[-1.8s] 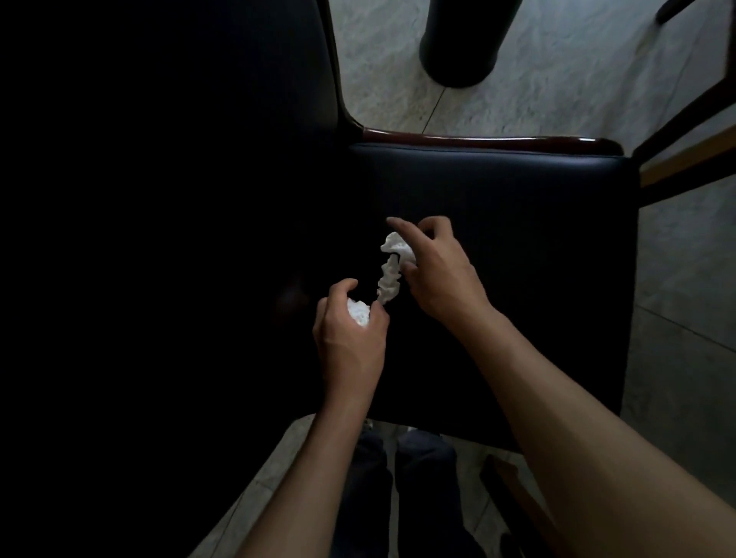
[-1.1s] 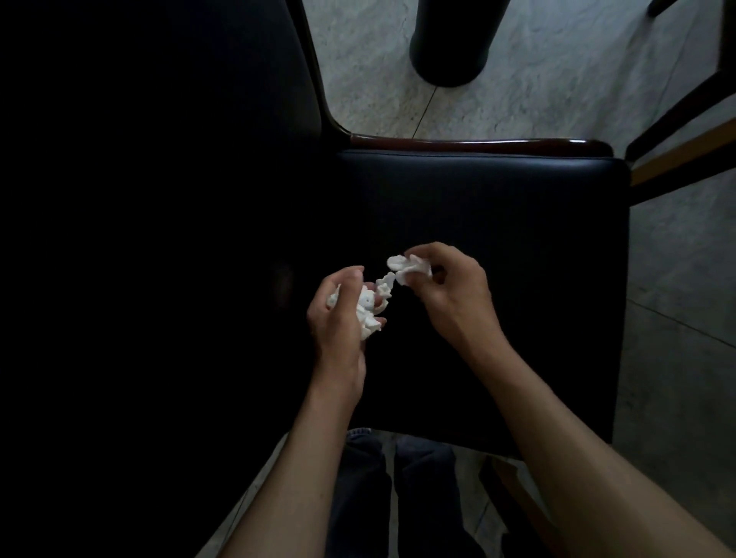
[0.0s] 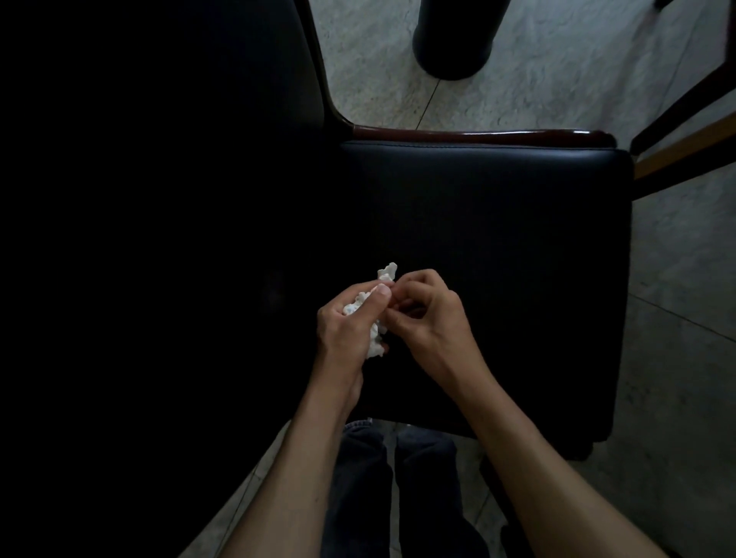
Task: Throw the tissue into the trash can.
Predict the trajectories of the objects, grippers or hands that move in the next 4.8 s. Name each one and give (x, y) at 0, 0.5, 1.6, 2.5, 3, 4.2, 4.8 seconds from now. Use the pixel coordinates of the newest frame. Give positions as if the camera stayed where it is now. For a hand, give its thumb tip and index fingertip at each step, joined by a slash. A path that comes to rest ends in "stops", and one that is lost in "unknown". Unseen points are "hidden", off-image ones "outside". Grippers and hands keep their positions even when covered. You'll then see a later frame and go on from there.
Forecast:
wad of crumpled white tissues: (366, 319) (347, 311) (354, 308) hidden hidden hidden hidden
twisted white tissue: (388, 274) (388, 274) (414, 283) hidden hidden hidden hidden
left hand: (386, 284)/(394, 280) (354, 299)/(356, 297) (366, 294)/(368, 297) unknown
right hand: (379, 306)/(378, 300) (398, 282)/(406, 252) (405, 287)/(408, 290) unknown

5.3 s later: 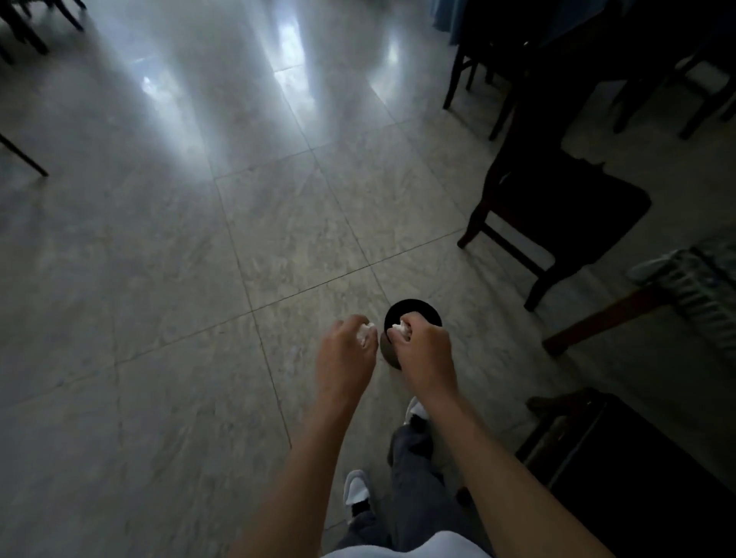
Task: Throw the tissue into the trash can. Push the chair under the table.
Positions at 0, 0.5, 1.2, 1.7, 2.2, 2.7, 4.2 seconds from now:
wad of crumpled white tissues: (366, 334) (411, 280) (403, 317) (400, 331) stops
twisted white tissue: (400, 330) (452, 279) (431, 317) (421, 332) (417, 340) stops
left hand: (373, 325)/(368, 322) (430, 261)/(421, 252) (414, 301)/(410, 299) (410, 319)/(406, 320) (408, 324)/(405, 327) (411, 324)/(405, 325) (515, 200)/(507, 175)
right hand: (394, 327)/(400, 330) (450, 265)/(455, 271) (425, 305)/(429, 308) (418, 323)/(421, 325) (415, 331)/(417, 333) (417, 331)/(421, 332) (527, 205)/(557, 188)

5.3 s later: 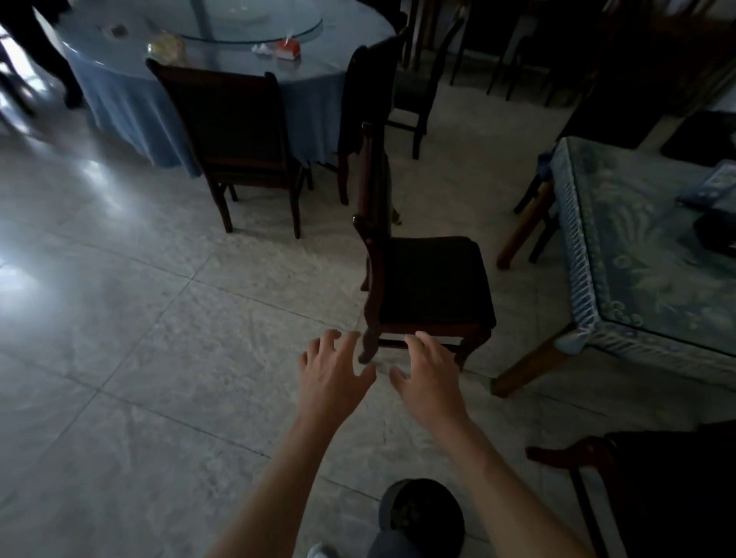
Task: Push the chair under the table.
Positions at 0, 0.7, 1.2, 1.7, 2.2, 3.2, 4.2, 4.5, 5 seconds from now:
left hand: (374, 364)/(355, 333) (330, 222)/(319, 199) (304, 161)/(301, 144) (324, 131)/(330, 119) (389, 140)/(400, 132) (393, 143)/(411, 141) (379, 153)/(380, 166) (376, 162)/(379, 172) (383, 159)/(386, 167)
right hand: (390, 366)/(407, 334) (338, 218)/(356, 201) (314, 164)/(334, 152) (333, 141)/(355, 136) (397, 153)/(419, 157) (394, 157)/(411, 170) (378, 190)/(379, 205) (375, 194)/(378, 201) (379, 187)/(382, 200)

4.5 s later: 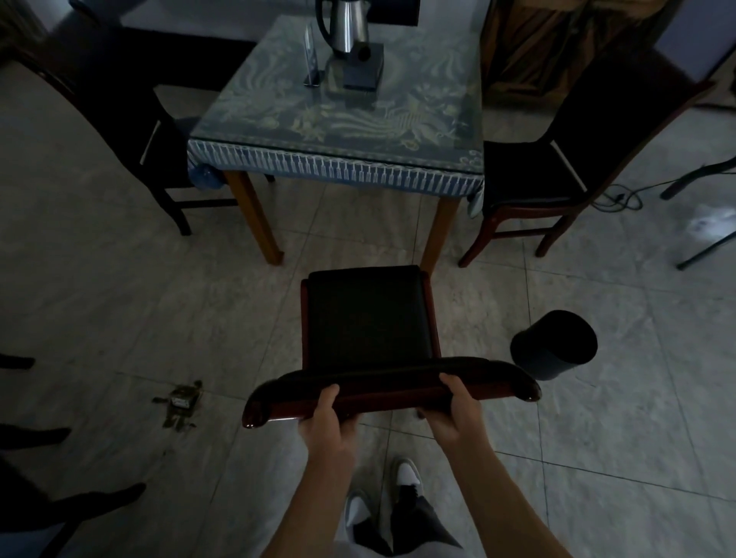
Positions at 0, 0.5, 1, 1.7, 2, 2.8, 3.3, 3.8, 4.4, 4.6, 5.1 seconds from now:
wooden chair with black padding: (377, 351) (367, 346) (350, 338) (314, 327) (307, 323) (307, 291) (317, 247) (327, 212) (325, 201) (324, 199) (308, 179)
left hand: (345, 386)/(331, 385) (322, 376)/(312, 374) (292, 361)/(281, 360) (239, 340)/(236, 338) (231, 337)/(232, 333) (242, 297)/(241, 297) (262, 241)/(260, 245) (281, 200)/(277, 204) (283, 194)/(280, 200) (283, 192)/(279, 199) (281, 186)/(277, 196)
right hand: (434, 378)/(433, 375) (414, 374)/(416, 370) (382, 367)/(386, 365) (321, 353)/(333, 354) (315, 349)/(325, 349) (325, 312)/(334, 315) (338, 254)/(352, 263) (349, 211)/(358, 219) (351, 204)/(362, 214) (351, 200)/(360, 211) (340, 199)/(340, 209)

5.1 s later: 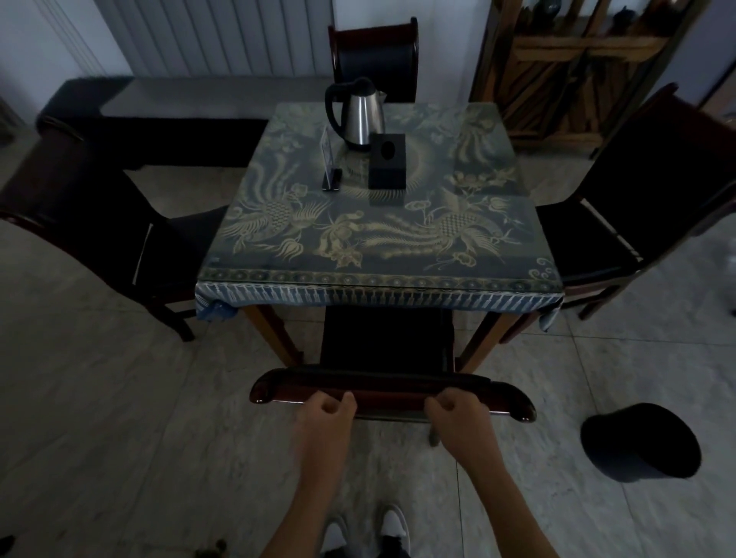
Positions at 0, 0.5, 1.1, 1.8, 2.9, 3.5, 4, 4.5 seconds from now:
left hand: (347, 393)/(344, 410) (377, 330)/(351, 287) (311, 322)/(287, 283) outside outside outside outside (10, 102)/(40, 94)
right hand: (430, 403)/(432, 417) (426, 333)/(441, 287) (346, 316)/(355, 268) (23, 286)/(22, 243) outside outside outside (21, 121)/(44, 112)

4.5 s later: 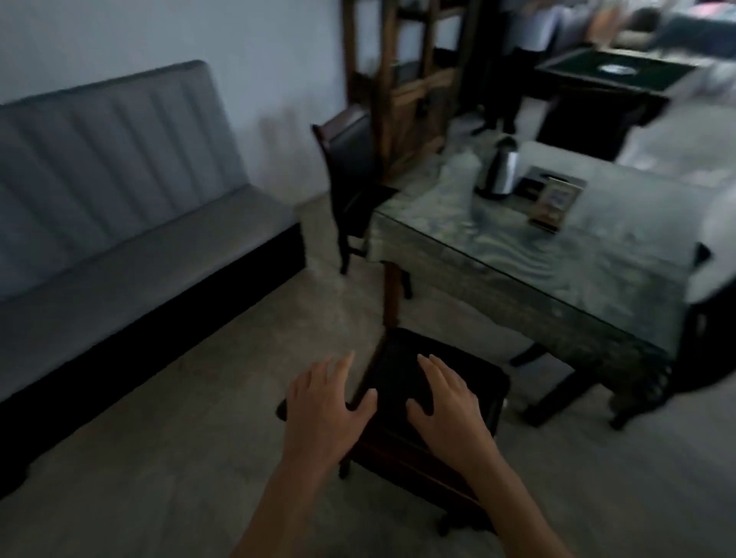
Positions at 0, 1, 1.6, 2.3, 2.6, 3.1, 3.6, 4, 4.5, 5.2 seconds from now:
wooden chair with black padding: (408, 420) (413, 424) (414, 431) (406, 430) (392, 427) (375, 429) (377, 428) (383, 415) (398, 387) (427, 352)
left hand: (372, 387)/(349, 347) (355, 418)/(362, 429) (361, 427)/(356, 419) (345, 422)/(345, 422) (320, 408)/(327, 414) (293, 412)/(300, 407) (299, 402)/(308, 406) (309, 384)/(312, 384) (333, 351)/(332, 353) (379, 304)/(379, 311)
right hand: (407, 397)/(422, 351) (437, 467)/(432, 473) (444, 471)/(451, 477) (429, 470)/(435, 477) (399, 463)/(407, 471) (365, 466)/(371, 473) (368, 463)/(372, 463) (370, 440)/(379, 444) (392, 401)/(398, 408) (440, 341)/(442, 351)

